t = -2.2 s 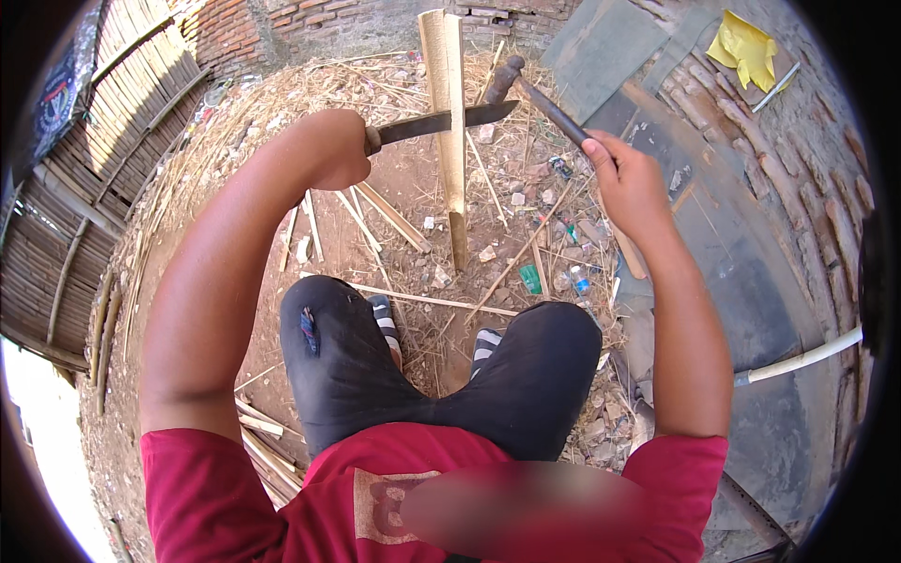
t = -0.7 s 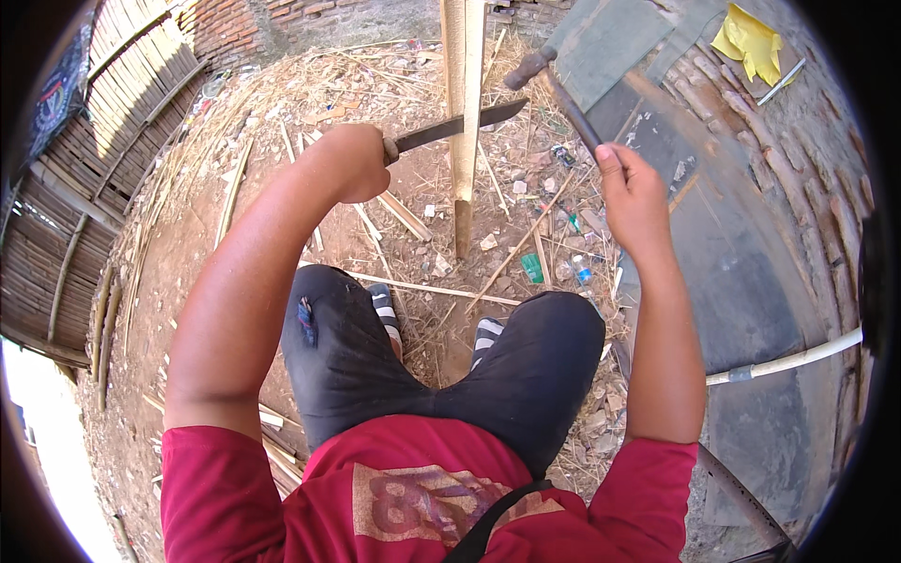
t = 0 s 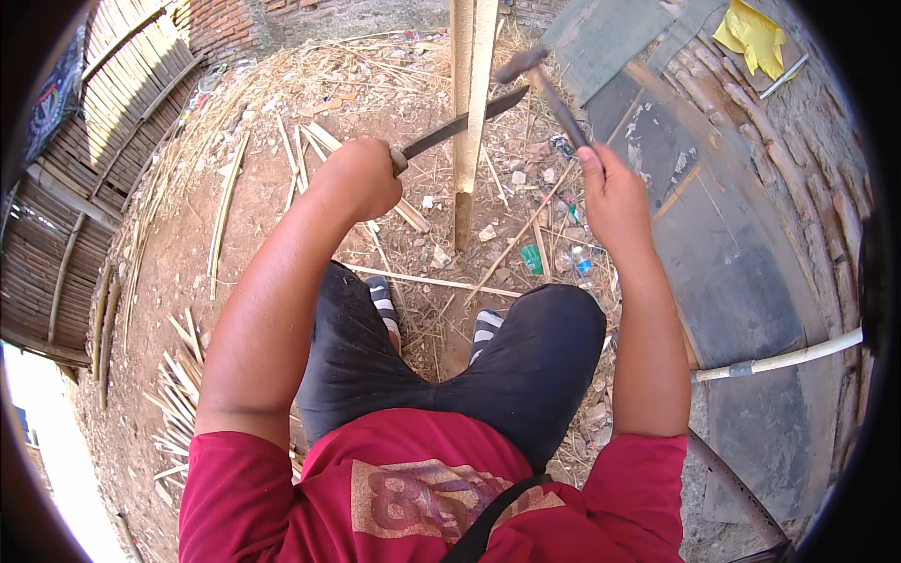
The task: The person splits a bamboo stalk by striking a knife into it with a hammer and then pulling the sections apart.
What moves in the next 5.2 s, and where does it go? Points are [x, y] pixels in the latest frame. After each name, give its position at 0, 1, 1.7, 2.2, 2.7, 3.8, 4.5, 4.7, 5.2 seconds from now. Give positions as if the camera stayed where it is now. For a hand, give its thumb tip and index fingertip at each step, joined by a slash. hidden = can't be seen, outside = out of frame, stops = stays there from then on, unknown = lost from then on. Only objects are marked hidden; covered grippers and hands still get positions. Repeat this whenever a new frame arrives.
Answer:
long dark knife: [448, 131] [466, 111] [470, 132] [473, 135] [454, 131] [466, 142] [461, 153] [465, 151] [455, 150]
hammer: [555, 101] [566, 102] [606, 77] [616, 87] [618, 85] [551, 129] [600, 107] [577, 137] [566, 110]
split bamboo stalk: [469, 120] [485, 113] [490, 123] [494, 124] [472, 126] [483, 127] [482, 130] [483, 129] [472, 134]
left hand: [383, 181]/[387, 176] [405, 141]/[393, 137] [402, 162]/[402, 162] [409, 164]/[404, 164] [394, 161]/[385, 160] [401, 172]/[395, 170] [395, 180]/[395, 180] stops
right hand: [589, 144]/[592, 149] [589, 142]/[589, 142] [605, 143]/[598, 142] [610, 158]/[608, 153] [614, 152]/[611, 148] [574, 177]/[580, 165] [615, 171]/[612, 156] [572, 196]/[581, 176] [569, 171]/[576, 150]

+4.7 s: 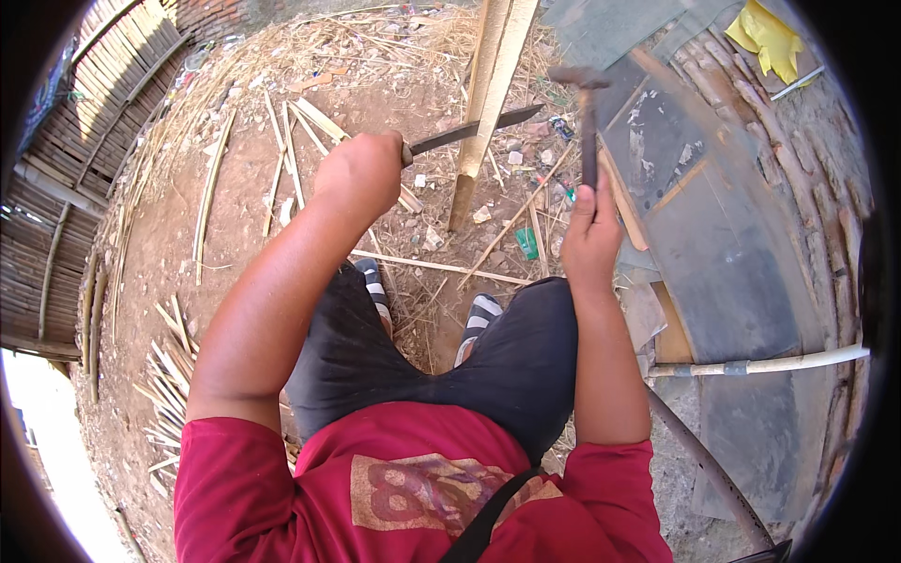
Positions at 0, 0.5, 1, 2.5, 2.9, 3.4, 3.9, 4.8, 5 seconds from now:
long dark knife: [463, 132] [451, 131] [454, 139] [445, 147] [435, 135] [434, 121] [416, 130] [394, 130] [402, 133]
hammer: [587, 124] [577, 95] [533, 137] [592, 107] [565, 103] [565, 125] [500, 123] [478, 112] [487, 103]
split bamboo stalk: [483, 110] [471, 114] [477, 113] [462, 124] [446, 104] [454, 110] [441, 111] [416, 103] [425, 105]
left hand: [386, 162]/[385, 162] [384, 163]/[378, 161] [387, 167]/[384, 166] [381, 176]/[376, 175] [374, 158]/[363, 155] [381, 141]/[366, 135] [365, 159]/[355, 154] [349, 163]/[339, 158] [353, 165]/[342, 160]
right hand: [579, 187]/[588, 165] [578, 161]/[585, 138] [560, 177]/[564, 159] [602, 172]/[597, 157] [582, 159]/[579, 147] [569, 170]/[565, 163] [523, 165]/[527, 147] [500, 154]/[504, 134] [509, 151]/[511, 127]

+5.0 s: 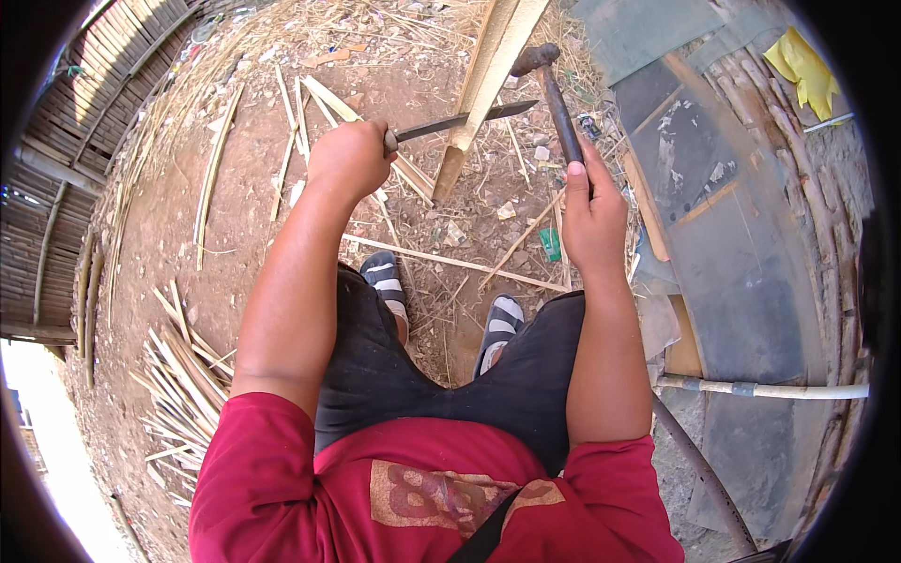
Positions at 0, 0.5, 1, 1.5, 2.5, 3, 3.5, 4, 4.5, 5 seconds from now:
hammer: [556, 107] [564, 120] [582, 107] [582, 108] [575, 116] [593, 105] [535, 139] [565, 133] [588, 105] [559, 123]
split bamboo stalk: [477, 96] [477, 109] [473, 114] [477, 118] [475, 123] stops
right hand: [576, 165]/[578, 136] [587, 176]/[589, 147] [591, 170]/[597, 138] [586, 169]/[592, 141] [595, 168]/[596, 148] [596, 163]/[599, 135] [559, 183]/[561, 162] [584, 179]/[587, 163] [589, 162]/[594, 140] [566, 179]/[571, 157]

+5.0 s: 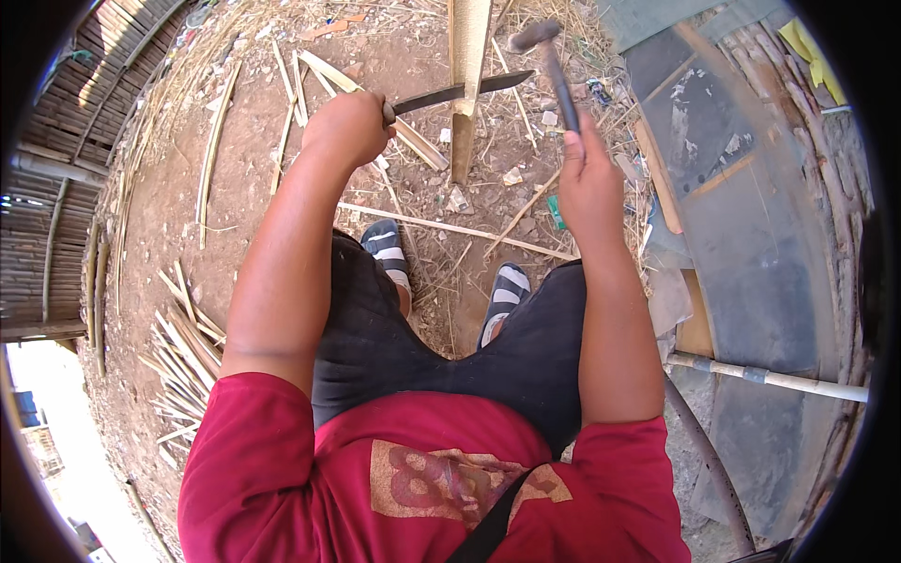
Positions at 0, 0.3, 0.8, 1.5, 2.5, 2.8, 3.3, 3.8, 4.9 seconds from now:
hammer: [558, 79] [598, 55] [562, 75] [570, 64] [522, 97] [564, 67] [521, 99] [530, 88] [523, 101]
right hand: [567, 137]/[573, 115] [600, 120]/[611, 87] [559, 137]/[571, 119] [577, 125]/[577, 118] [547, 137]/[554, 138] [561, 128]/[564, 125] [550, 136]/[555, 135] [547, 131]/[550, 133] [553, 136]/[556, 138]

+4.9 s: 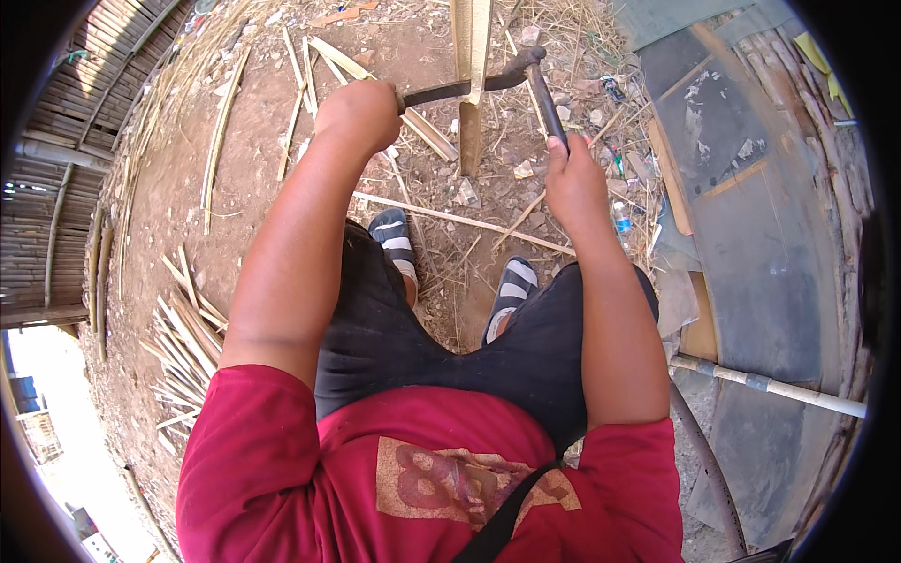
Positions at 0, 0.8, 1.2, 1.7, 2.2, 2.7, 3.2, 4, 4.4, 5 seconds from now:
long dark knife: [453, 90] [453, 91] [452, 91] [454, 93] [461, 91] [461, 93] [459, 93] [465, 93] [462, 85] [478, 86]
hammer: [541, 94] [535, 98] [531, 95] [556, 82] [600, 55] [585, 70] [543, 94] [608, 49] [635, 38] [541, 110]
split bamboo stalk: [472, 84] [470, 86] [468, 81] [468, 78] [477, 82] [476, 85] [475, 72] [485, 73] [478, 76] [503, 71]
left hand: [393, 120]/[385, 114] [392, 120]/[384, 114] [393, 121]/[386, 119] [391, 118]/[385, 113] [395, 118]/[389, 114] [393, 115]/[388, 112] [391, 109]/[389, 106] [396, 99]/[395, 99] [396, 82]/[391, 78] [423, 84]/[412, 77]
right hand: [571, 132]/[573, 134] [555, 138]/[559, 139] [553, 133]/[556, 140] [570, 124]/[570, 132] [587, 115]/[583, 123] [569, 125]/[569, 134] [562, 131]/[563, 145] [592, 76]/[592, 100] [620, 68]/[606, 76] [559, 133]/[545, 151]

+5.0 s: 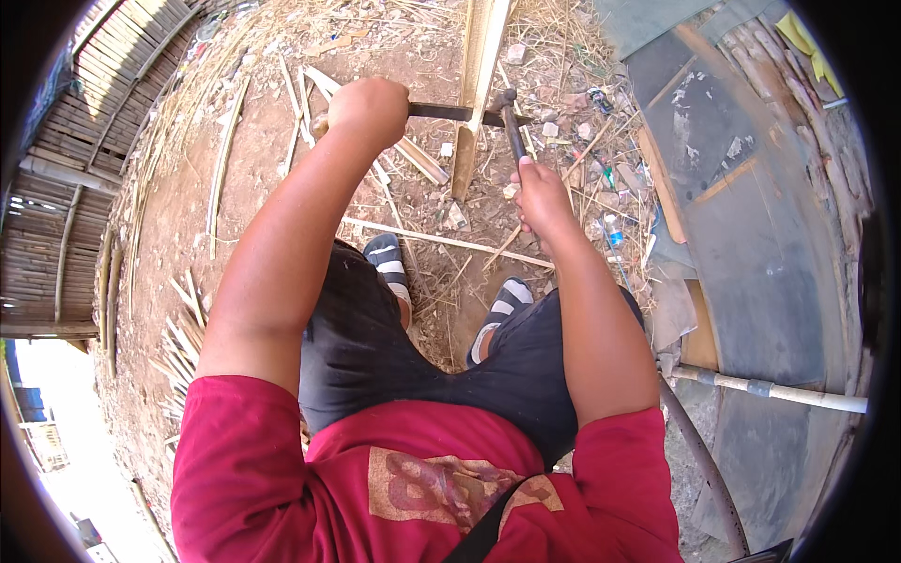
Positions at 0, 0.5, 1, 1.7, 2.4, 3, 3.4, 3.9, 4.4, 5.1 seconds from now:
hammer: [512, 131] [558, 109] [582, 94] [571, 107] [566, 93] [515, 139] [531, 126] [571, 93] [533, 117] [557, 99]
split bamboo stalk: [473, 96] [465, 95] [462, 103] [465, 103] [458, 104] [469, 104] [464, 104] [469, 107] [469, 110] [463, 112]
left hand: [397, 115]/[388, 109] [380, 115]/[384, 113] [377, 114]/[382, 112] [382, 117]/[388, 113] [373, 119]/[379, 115] [380, 120]/[386, 115] [380, 119]/[385, 115] [384, 135]/[387, 131] [387, 143]/[388, 139] [386, 155]/[384, 152]
right hand: [531, 152]/[520, 171] [562, 141]/[540, 162] [558, 142]/[536, 161] [562, 147]/[536, 161] [560, 137]/[537, 160] [532, 156]/[522, 183] [545, 151]/[531, 177] [564, 135]/[543, 159] [552, 150]/[540, 173] [548, 140]/[536, 163]

